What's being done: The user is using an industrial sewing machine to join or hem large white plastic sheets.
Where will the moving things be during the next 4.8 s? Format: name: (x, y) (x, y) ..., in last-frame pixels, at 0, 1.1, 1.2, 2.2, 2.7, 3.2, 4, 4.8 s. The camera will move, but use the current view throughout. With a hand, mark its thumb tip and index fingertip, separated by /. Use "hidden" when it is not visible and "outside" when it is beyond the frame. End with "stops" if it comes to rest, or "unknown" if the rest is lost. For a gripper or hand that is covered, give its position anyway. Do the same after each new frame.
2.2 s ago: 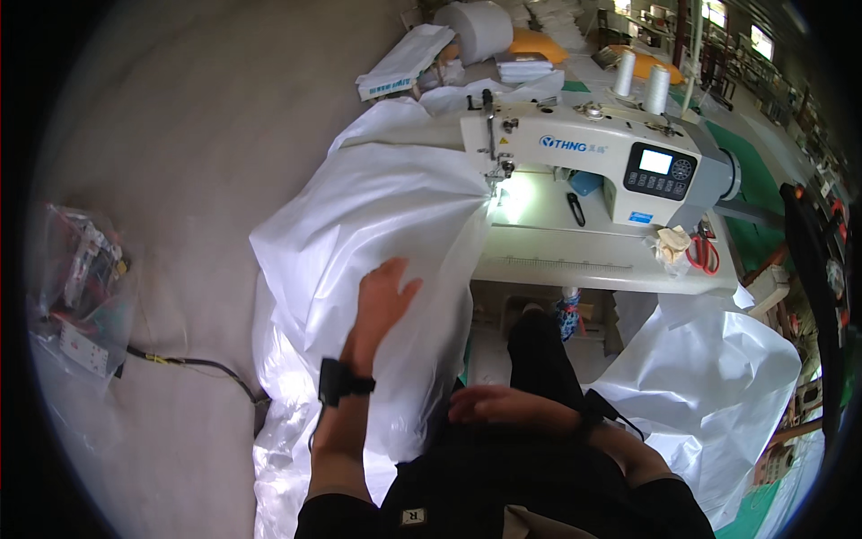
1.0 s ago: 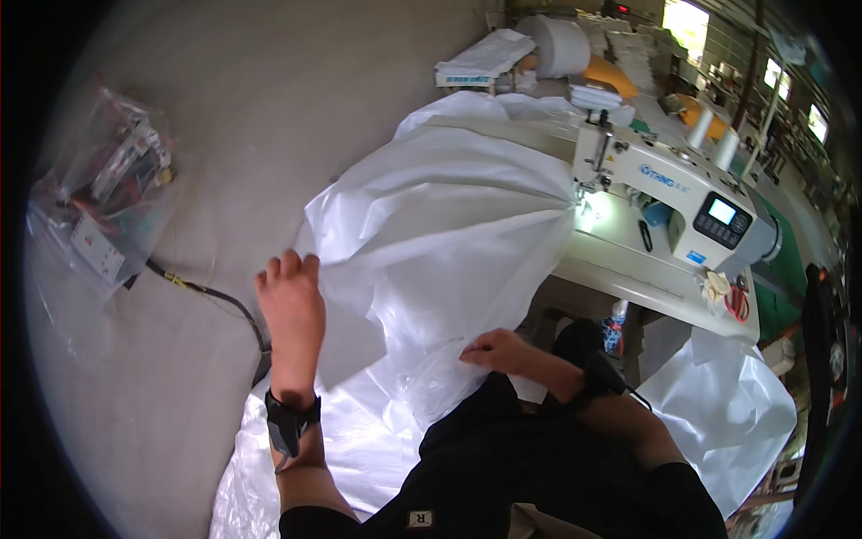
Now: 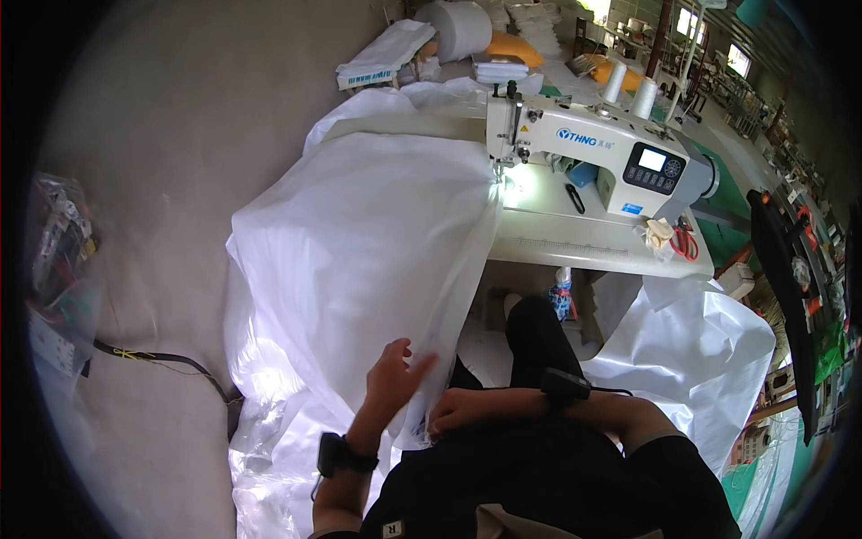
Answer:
large white plastic sheet: (361, 263) (366, 255) (366, 256) (371, 265) (378, 245) (377, 256) (383, 238) (385, 209)
left hand: (421, 357)/(408, 347) (398, 361)/(394, 350) (398, 366)/(396, 356) (413, 364)/(413, 364) (410, 361)/(402, 366) (461, 391)/(452, 393) (478, 350)/(473, 351) (475, 279)/(474, 278)
right hand: (431, 425)/(436, 434) (326, 392)/(333, 394) (332, 393)/(339, 396) (381, 433)/(391, 441) (451, 306)/(449, 298) (454, 317)/(454, 313) (482, 256)/(493, 230) (484, 258)/(491, 235)

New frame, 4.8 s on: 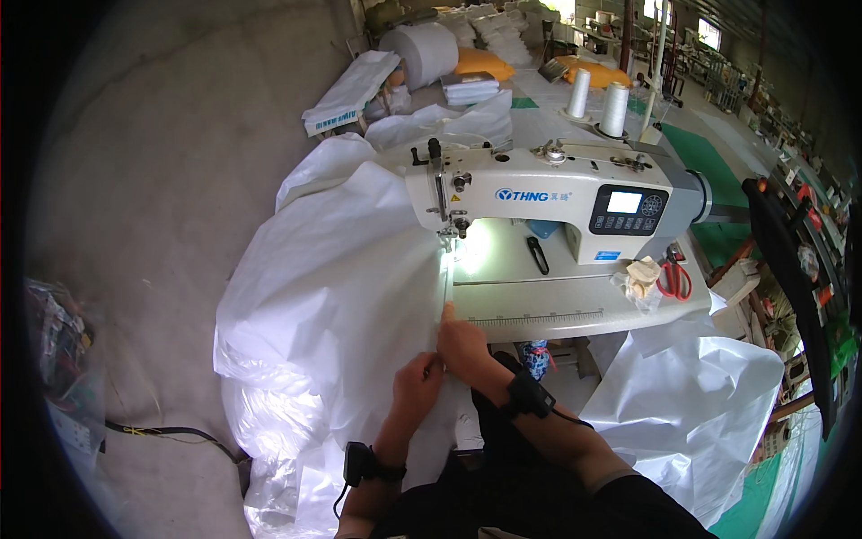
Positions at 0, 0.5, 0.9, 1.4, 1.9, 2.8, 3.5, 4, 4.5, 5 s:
large white plastic sheet: (337, 296) (352, 292) (344, 277) (355, 269) (353, 287) (330, 318) (316, 315) (325, 353) (346, 337) (356, 303)
left hand: (435, 363)/(436, 360) (341, 332)/(326, 316) (330, 291)/(319, 274) (340, 284)/(333, 268) (328, 288)/(332, 271) (437, 413)/(423, 385) (333, 383)/(317, 366) (307, 407)/(306, 400) (373, 407)/(369, 394) (297, 322)/(294, 315)
right hand: (448, 334)/(455, 305) (452, 291)/(454, 272) (459, 303)/(452, 309) (387, 394)/(379, 383) (379, 417)/(367, 411) (369, 458)/(366, 452) (367, 408)/(368, 413) (441, 400)/(418, 392) (512, 424)/(504, 404) (483, 466)/(469, 443)

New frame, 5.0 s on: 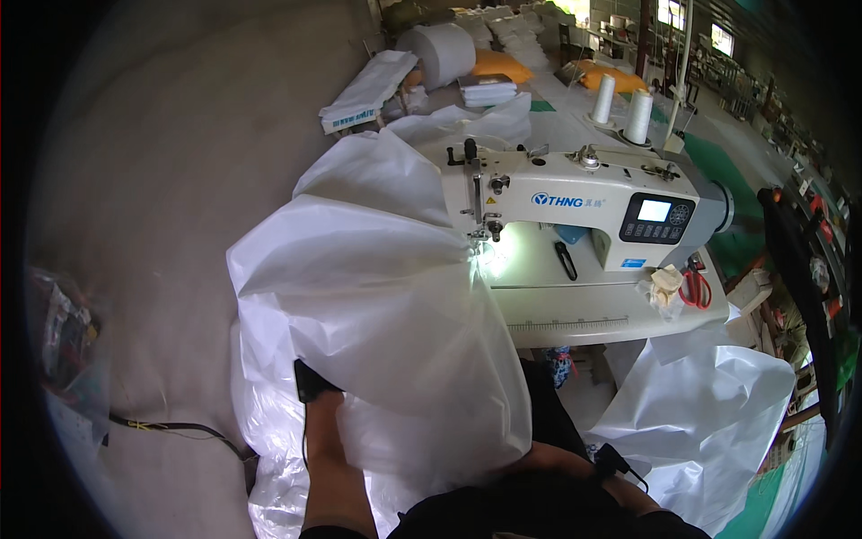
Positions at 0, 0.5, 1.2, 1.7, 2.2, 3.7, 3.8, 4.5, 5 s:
large white plastic sheet: (377, 303) (379, 278) (345, 336) (365, 341) (352, 340) (372, 342) (373, 342) (370, 321) (366, 315)
left hand: (314, 321)/(310, 314) (330, 235)/(323, 229) (296, 339)/(292, 328) (389, 420)/(371, 399) (322, 411)/(324, 398) (372, 288)/(382, 279) (375, 293)/(385, 284) (416, 401)/(414, 400) (443, 403)/(438, 399)
right hand: (502, 470)/(488, 447) (514, 445)/(480, 440) (467, 470)/(446, 446) (482, 458)/(466, 452) (464, 473)/(454, 467) (435, 317)/(430, 316) (434, 308)/(430, 308) (458, 414)/(450, 412) (443, 436)/(443, 447)

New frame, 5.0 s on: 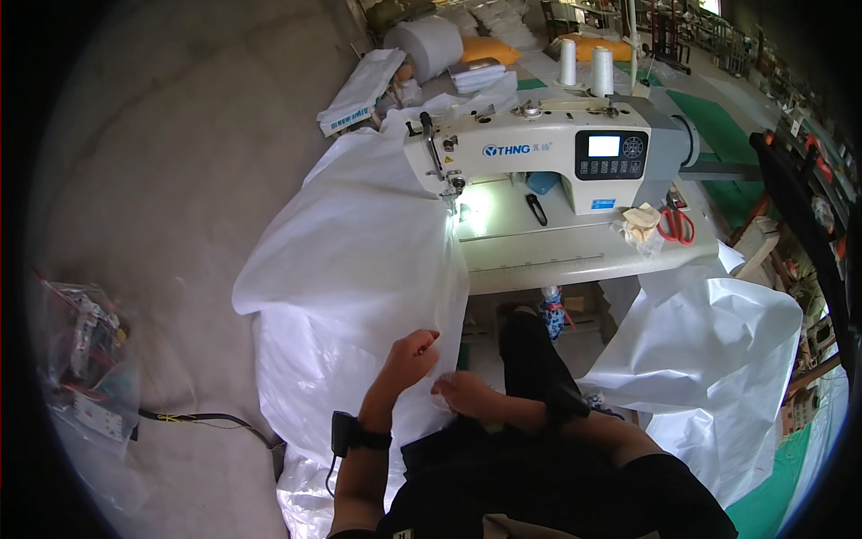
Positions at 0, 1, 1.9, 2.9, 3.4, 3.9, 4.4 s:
large white plastic sheet: (357, 276) (351, 286) (347, 292) (354, 277) (351, 268) (357, 261) (359, 257)
left hand: (431, 352)/(428, 350) (448, 338)/(448, 339) (451, 368)/(445, 375) (460, 329)/(463, 333) (411, 291)/(409, 264) (381, 256)/(379, 238) (383, 244)/(378, 231)
right hand: (433, 384)/(436, 397) (442, 419)/(451, 415) (476, 392)/(476, 387) (458, 292)/(465, 266) (460, 294)/(467, 264) (459, 261)/(462, 240) (461, 247)/(462, 227)

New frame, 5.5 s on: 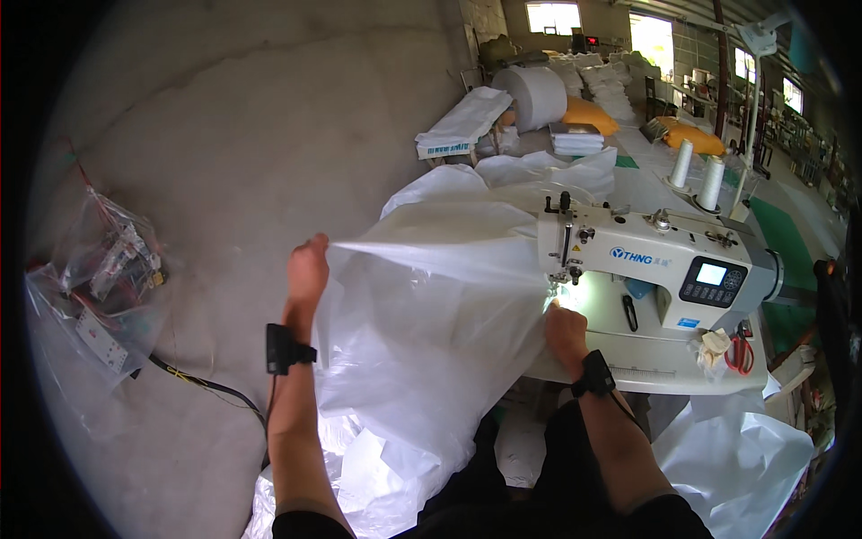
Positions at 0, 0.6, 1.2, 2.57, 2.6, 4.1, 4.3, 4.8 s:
large white plastic sheet: (424, 310) (422, 335) (432, 352) (447, 327) (444, 329) (420, 352) (420, 355) (406, 370)
left hand: (324, 247)/(328, 243) (412, 448)/(411, 448) (453, 336)/(443, 317) (478, 375)/(476, 367) (467, 372)/(464, 363) (357, 411)/(358, 401) (286, 396)/(289, 390) (368, 420)/(371, 404)
right hand: (556, 316)/(559, 306) (509, 396)/(484, 397) (478, 434)/(479, 446) (493, 420)/(480, 418) (495, 422)/(480, 420) (470, 353)/(464, 354) (448, 366)/(447, 369) (396, 524)/(375, 504)

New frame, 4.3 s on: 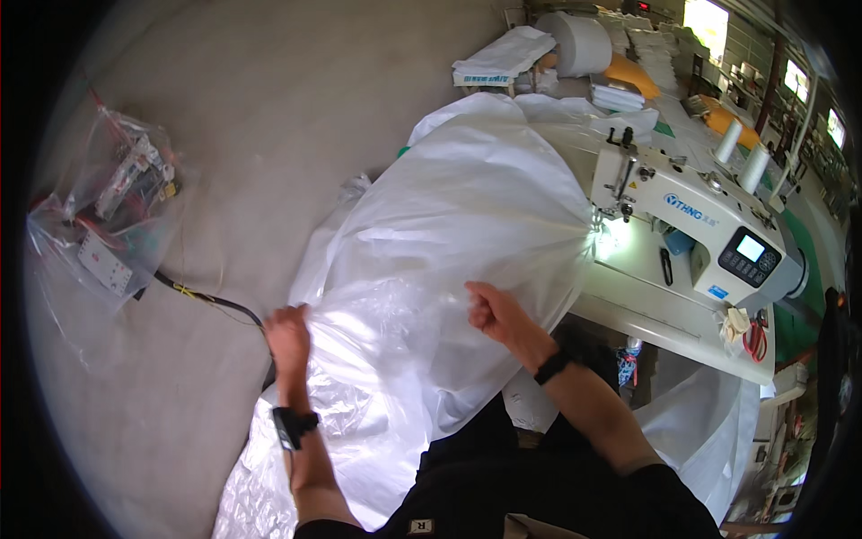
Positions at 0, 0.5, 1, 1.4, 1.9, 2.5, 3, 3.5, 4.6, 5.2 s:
large white plastic sheet: (438, 276) (422, 292) (452, 259) (463, 243) (474, 241) (462, 246) (468, 255) (465, 250) (472, 253) (492, 256)
left hand: (288, 319)/(291, 313) (378, 346)/(381, 328) (416, 308)/(397, 291) (390, 257)/(378, 248) (393, 215)/(384, 207) (487, 333)/(481, 326) (473, 337)/(477, 330) (509, 402)/(510, 403) (455, 348)/(458, 342) (476, 358)/(458, 369)
right hand: (468, 290)/(466, 293) (401, 465)/(379, 441) (467, 419)/(460, 417) (465, 390)/(457, 389) (497, 414)/(487, 415) (491, 403)/(478, 400) (521, 383)/(510, 377) (535, 340)/(529, 346) (539, 345)/(532, 358) (584, 236)/(593, 235)

